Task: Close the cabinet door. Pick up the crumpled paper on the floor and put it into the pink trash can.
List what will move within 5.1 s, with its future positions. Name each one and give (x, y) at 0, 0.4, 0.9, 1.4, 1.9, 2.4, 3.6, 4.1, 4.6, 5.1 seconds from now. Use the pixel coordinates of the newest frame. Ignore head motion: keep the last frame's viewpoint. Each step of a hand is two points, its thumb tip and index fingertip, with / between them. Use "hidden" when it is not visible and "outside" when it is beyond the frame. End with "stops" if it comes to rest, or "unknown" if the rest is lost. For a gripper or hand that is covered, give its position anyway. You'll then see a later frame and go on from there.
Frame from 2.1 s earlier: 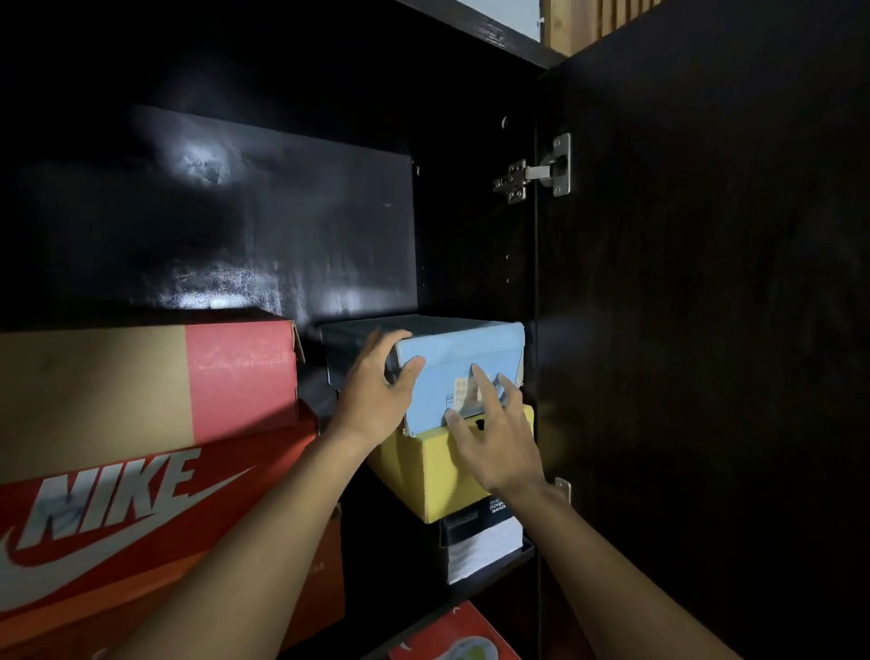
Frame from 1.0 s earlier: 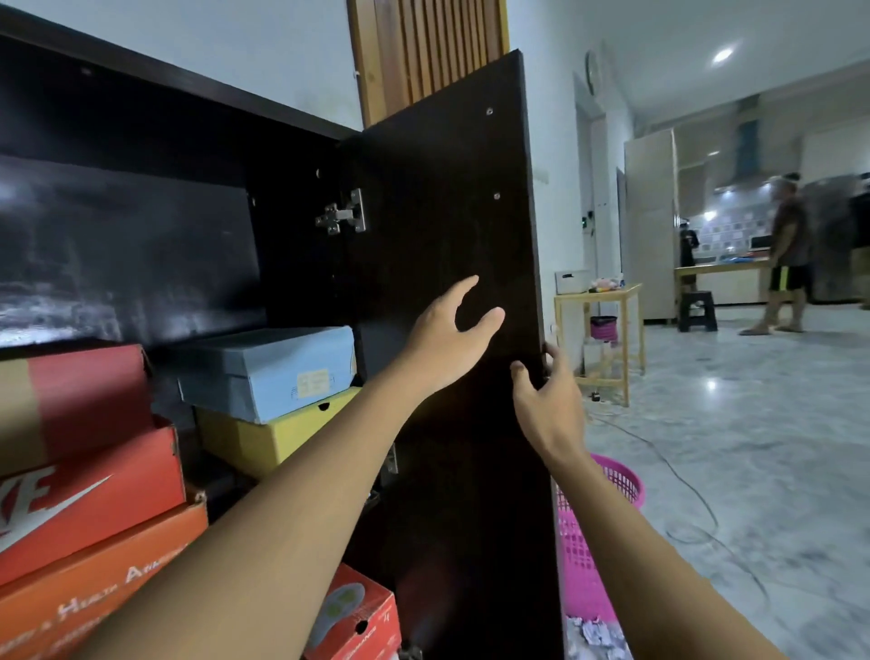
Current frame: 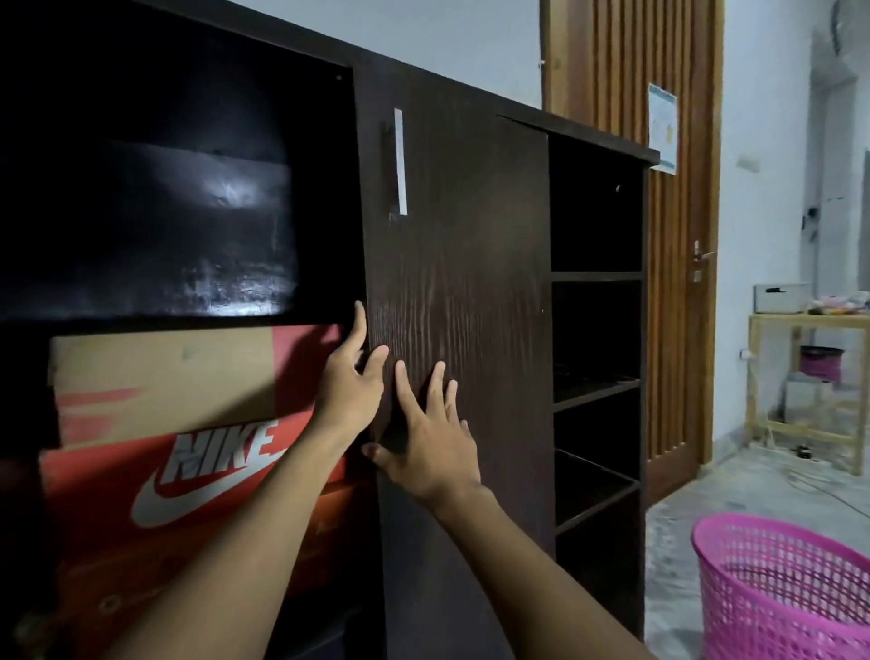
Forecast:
dark wooden cabinet door: (465, 367) (458, 370) (457, 415) stops
dark wooden cabinet door: hidden hidden outside outside outside outside (176, 485) outside outside hidden
left hand: (383, 348)/(359, 299) (373, 349)/(348, 305) (372, 382)/(382, 371) (2, 656)/outside unknown
right hand: (365, 443)/(402, 359) (359, 443)/(396, 363) (410, 471)/(401, 442) outside unknown

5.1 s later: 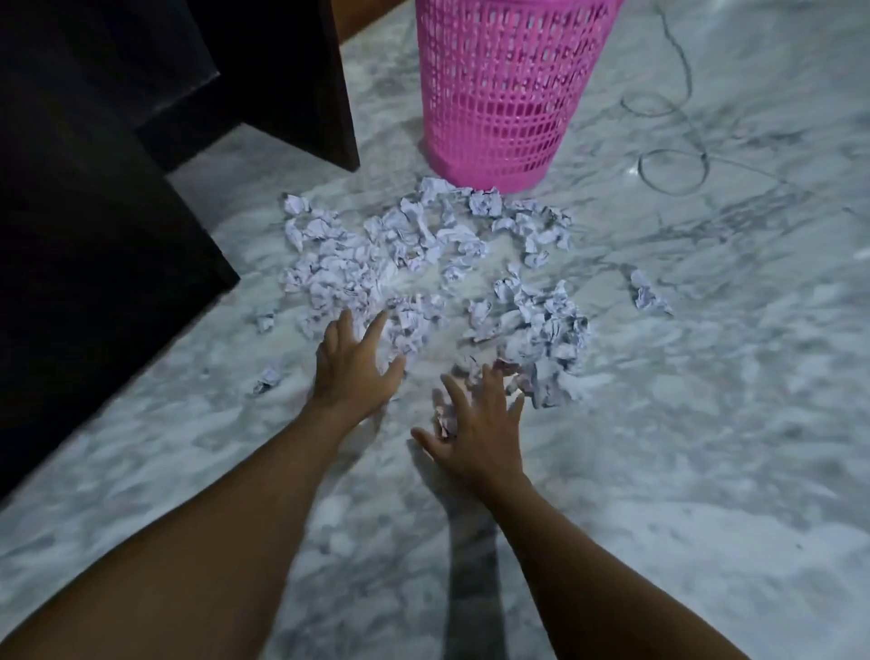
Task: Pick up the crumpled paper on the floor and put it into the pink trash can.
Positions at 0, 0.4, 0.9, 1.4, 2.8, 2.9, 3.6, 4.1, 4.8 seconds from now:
handful of crumpled white paper: (381, 351) (381, 351) (381, 351) (381, 351) (401, 343) (403, 341) (405, 336) (422, 336) (422, 329)
handful of crumpled white paper: (541, 343) (541, 343) (541, 343) (532, 356) (546, 343) (561, 323) (522, 339) (583, 304) (548, 349)
left hand: (403, 354)/(381, 311) (425, 358)/(419, 312) (409, 359)/(408, 323) (426, 369)/(418, 329) (404, 351)/(408, 349) (404, 353)/(407, 333) (419, 345)/(406, 341) (453, 350)/(405, 339) (423, 335)/(424, 327)
right hand: (415, 427)/(445, 377) (426, 398)/(453, 363) (430, 375)/(435, 382) (505, 358)/(517, 363) (537, 359)/(537, 335) (556, 339)/(557, 314) (506, 343)/(519, 330) (572, 307)/(580, 291) (539, 357)/(545, 344)

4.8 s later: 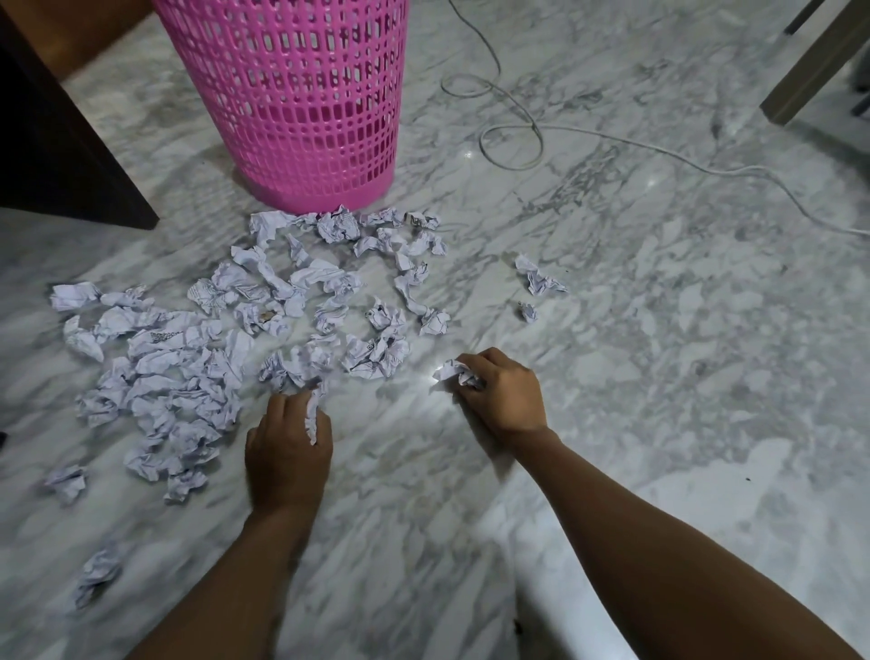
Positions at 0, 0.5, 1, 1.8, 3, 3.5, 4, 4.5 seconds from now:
handful of crumpled white paper: (304, 419) (280, 373) outside outside hidden hidden hidden hidden
handful of crumpled white paper: (465, 376) (484, 333) outside outside hidden hidden hidden hidden
handful of crumpled white paper: (174, 438) (174, 438) (174, 438) (174, 438) (174, 438) (174, 438) (140, 459) (139, 454)
handful of crumpled white paper: (169, 370) (169, 370) (169, 370) (169, 370) (169, 370) (169, 370) (186, 412) (156, 364)
left hand: (313, 413)/(311, 400) (293, 353)/(287, 346) outside outside (106, 447)/(26, 447) (191, 461)/(72, 440) (179, 453)/(117, 418) (159, 441)/(131, 438)
right hand: (456, 383)/(458, 365) (467, 343)/(466, 342) outside outside (178, 422)/(155, 350) (197, 450)/(111, 390) (186, 422)/(174, 411) (149, 372)/(126, 350)

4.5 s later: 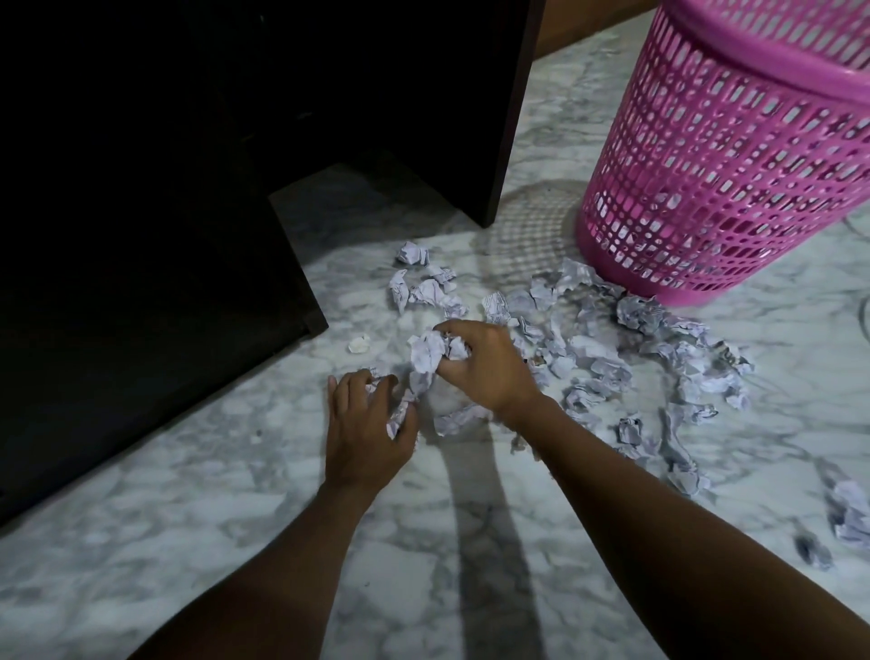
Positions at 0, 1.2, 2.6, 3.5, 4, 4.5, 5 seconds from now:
handful of crumpled white paper: (385, 401) (391, 392) (402, 421) (429, 428) (446, 443) (462, 455) (476, 487)
handful of crumpled white paper: (442, 351) (436, 318) (483, 394) (511, 407) (531, 394) (546, 414) (532, 435)
left hand: (404, 405)/(390, 389) (396, 382)/(395, 385) (410, 419)/(412, 406) (470, 445)/(433, 384) (455, 434)/(441, 435) (487, 447)/(461, 450) (487, 481)/(474, 475)
right hand: (436, 357)/(432, 329) (436, 327)/(433, 302) (464, 398)/(465, 382) (495, 413)/(505, 413) (509, 397)/(518, 406) (525, 411)/(545, 388) (516, 446)/(526, 445)

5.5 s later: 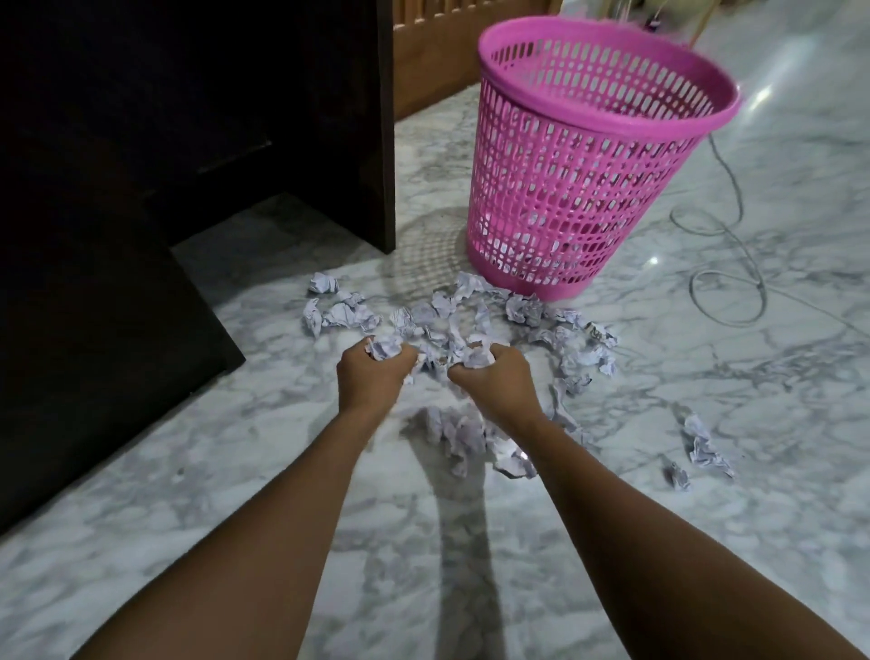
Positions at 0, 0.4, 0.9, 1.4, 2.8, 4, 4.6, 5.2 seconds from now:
handful of crumpled white paper: (386, 350) (469, 95) outside hidden hidden hidden hidden hidden
handful of crumpled white paper: (477, 358) (610, 92) outside hidden hidden hidden hidden hidden
handful of crumpled white paper: hidden hidden hidden hidden (510, 438) (506, 407) (510, 399) (504, 404)
handful of crumpled white paper: hidden hidden hidden hidden (631, 434) (557, 382) (573, 391) (583, 393)
left hand: (410, 347)/(401, 361) (503, 83)/(499, 106) outside/(584, 5) (583, 78)/(574, 80) (521, 441)/(479, 385) (524, 432)/(517, 412) (512, 414)/(513, 397) (525, 421)/(513, 408)
right hand: (454, 372)/(466, 375) (574, 116)/(591, 114) outside/(685, 8) (621, 90)/(626, 69) (628, 441)/(627, 426) (543, 384)/(550, 365) (556, 396)/(572, 399) (568, 397)/(572, 382)

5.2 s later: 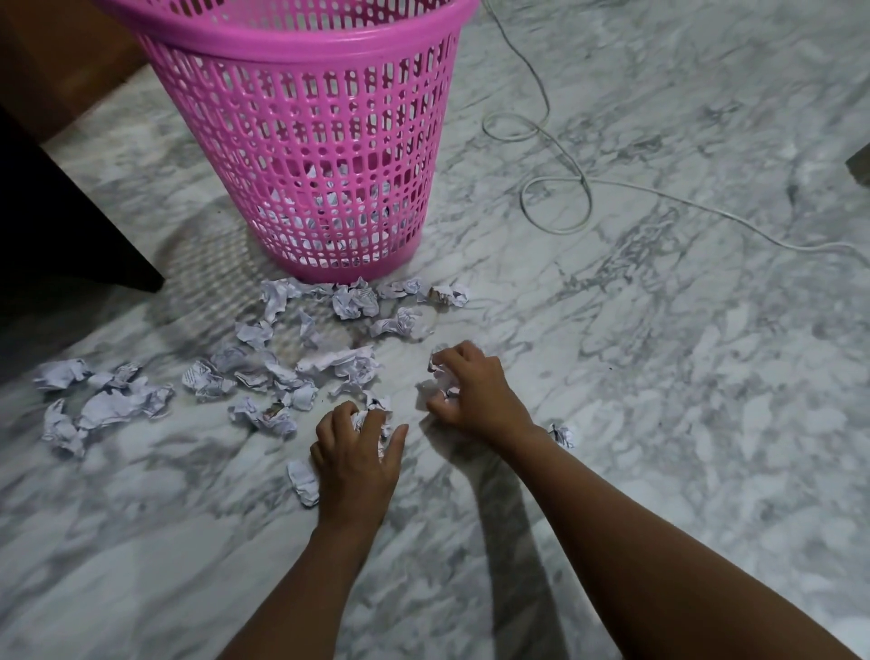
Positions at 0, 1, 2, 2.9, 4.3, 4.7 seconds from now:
handful of crumpled white paper: (368, 425) (371, 429) (377, 427) (321, 452) outside outside
handful of crumpled white paper: (446, 378) (439, 356) (538, 417) (436, 398) outside outside
left hand: (398, 433)/(380, 424) (390, 429)/(375, 436) (385, 429)/(385, 432) (361, 459)/(327, 464) outside outside
right hand: (431, 392)/(431, 368) (433, 367)/(441, 352) (524, 423)/(546, 424) (431, 414)/(436, 386) outside outside

